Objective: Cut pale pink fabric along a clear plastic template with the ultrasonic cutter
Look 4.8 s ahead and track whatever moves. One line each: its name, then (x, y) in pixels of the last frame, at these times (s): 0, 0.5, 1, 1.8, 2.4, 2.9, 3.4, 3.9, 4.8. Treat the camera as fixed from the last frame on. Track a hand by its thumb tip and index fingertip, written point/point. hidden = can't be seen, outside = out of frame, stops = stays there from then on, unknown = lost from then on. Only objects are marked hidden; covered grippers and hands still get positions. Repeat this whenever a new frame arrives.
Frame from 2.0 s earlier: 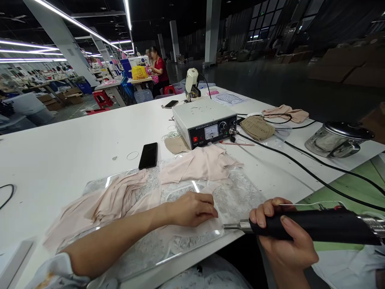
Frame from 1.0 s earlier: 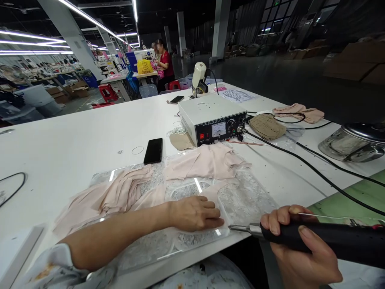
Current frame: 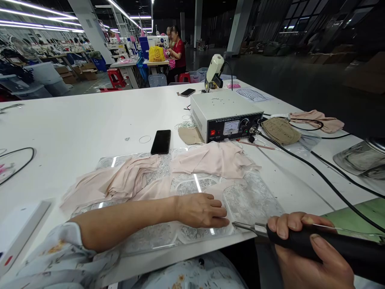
black handheld ultrasonic cutter: (328, 247) (327, 246) (329, 248) (341, 254) (346, 254) (333, 245) (323, 236) (327, 232) (315, 218)
left hand: (220, 221)/(224, 222) (220, 221)/(224, 222) (221, 222)/(224, 221) (219, 218)/(224, 216) stops
right hand: (310, 233)/(309, 227) (309, 230)/(306, 227) (301, 229)/(300, 227) (306, 233)/(303, 228) (309, 230)/(303, 227) (306, 227)/(303, 223) (291, 218)/(289, 215) (282, 210)/(284, 209) (272, 197)/(275, 200)

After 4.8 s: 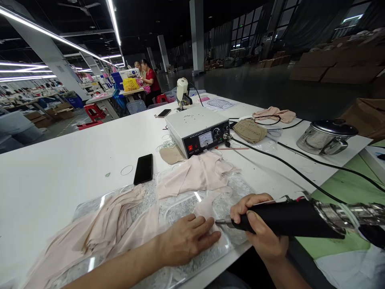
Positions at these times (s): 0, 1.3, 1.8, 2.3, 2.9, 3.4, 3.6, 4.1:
black handheld ultrasonic cutter: (283, 218) (297, 239) (291, 237) (271, 222) (261, 215) (258, 194) (254, 192) (254, 190)
pale pink fabric piece: (183, 233) (191, 255) (190, 255) (190, 256) (190, 256) (186, 253) (186, 250) (183, 249)
left hand: (209, 241)/(219, 233) (202, 242)/(209, 235) (203, 241)/(209, 233) (202, 243)/(208, 233) (202, 244)/(208, 235) (198, 234)/(205, 225) (197, 230)/(205, 223) (197, 235)/(205, 229)
right hand: (246, 207)/(250, 208) (257, 224)/(256, 221) (255, 223)/(254, 219) (240, 210)/(241, 206) (231, 207)/(235, 207) (233, 187)/(235, 184) (229, 186)/(231, 184) (229, 186)/(231, 183)

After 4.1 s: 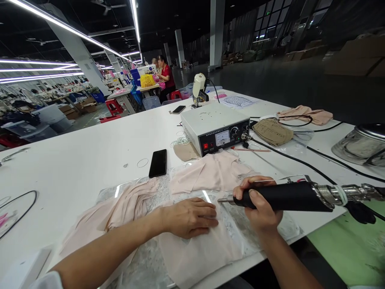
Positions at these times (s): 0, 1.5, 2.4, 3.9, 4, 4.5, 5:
black handheld ultrasonic cutter: (281, 197) (283, 196) (278, 192) (278, 211) (275, 209) (272, 206) (276, 210)
pale pink fabric piece: (196, 244) (196, 242) (195, 245) (200, 248) (199, 248) (201, 249) (201, 250)
left hand: (210, 233)/(218, 228) (210, 234)/(216, 226) (210, 234)/(217, 228) (211, 236)/(216, 235) (211, 236)/(215, 236) stops
right hand: (250, 188)/(252, 185) (253, 190)/(254, 187) (248, 190)/(249, 188) (258, 205)/(259, 197) (254, 203)/(255, 196) (249, 200)/(252, 194) (255, 205)/(258, 199)

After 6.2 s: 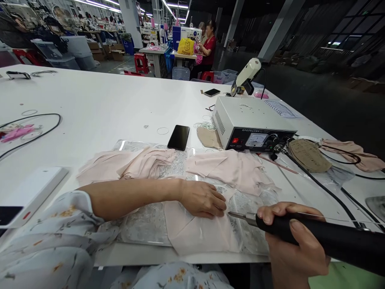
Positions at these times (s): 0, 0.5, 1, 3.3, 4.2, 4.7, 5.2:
black handheld ultrasonic cutter: (318, 235) (320, 233) (349, 257) (309, 270) stops
pale pink fabric piece: (200, 226) (200, 226) (199, 223) (167, 234) (171, 191) (173, 190) (157, 198)
left hand: (213, 219)/(215, 225) (212, 218)/(216, 226) (210, 204)/(214, 204) (165, 231)/(168, 227) (160, 184)/(156, 189) (158, 207)/(170, 193) (118, 196)/(133, 193)
right hand: (291, 221)/(292, 214) (283, 216)/(286, 213) (325, 241)/(329, 234) (185, 219)/(191, 230) (176, 213)/(169, 207) (177, 208)/(171, 207) unknown

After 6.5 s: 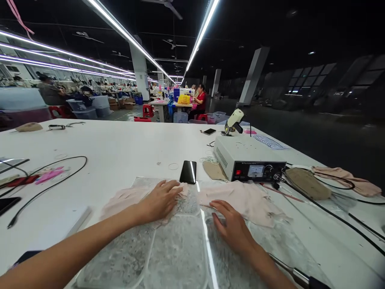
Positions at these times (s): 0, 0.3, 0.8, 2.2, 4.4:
black handheld ultrasonic cutter: (312, 283) (312, 283) (312, 283) (312, 283) (356, 287)
pale pink fabric piece: (239, 200) (243, 199) (241, 197) (203, 244) (192, 253)
left hand: (176, 203)/(183, 191) (214, 206)/(214, 202) (212, 189)/(213, 188) (182, 238)/(182, 244) (243, 232)/(243, 235)
right hand: (216, 214)/(208, 205) (239, 221)/(231, 214) (241, 218)/(233, 212) (251, 256)/(242, 238) (380, 288)/(364, 269)

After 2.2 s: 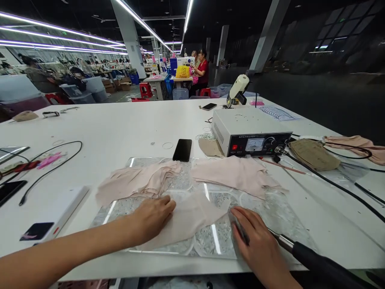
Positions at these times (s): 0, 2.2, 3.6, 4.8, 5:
black handheld ultrasonic cutter: (334, 271) (334, 249) (307, 225) (319, 226) (319, 226)
pale pink fabric piece: (183, 217) (177, 224) (177, 225) (179, 220) (179, 221)
left hand: (170, 210)/(171, 215) (230, 204)/(231, 206) (230, 212)/(233, 213) stops
right hand: (235, 223)/(228, 208) (362, 252)/(350, 234) (320, 233)/(315, 221) (319, 224)/(316, 221) (320, 225)/(317, 222)

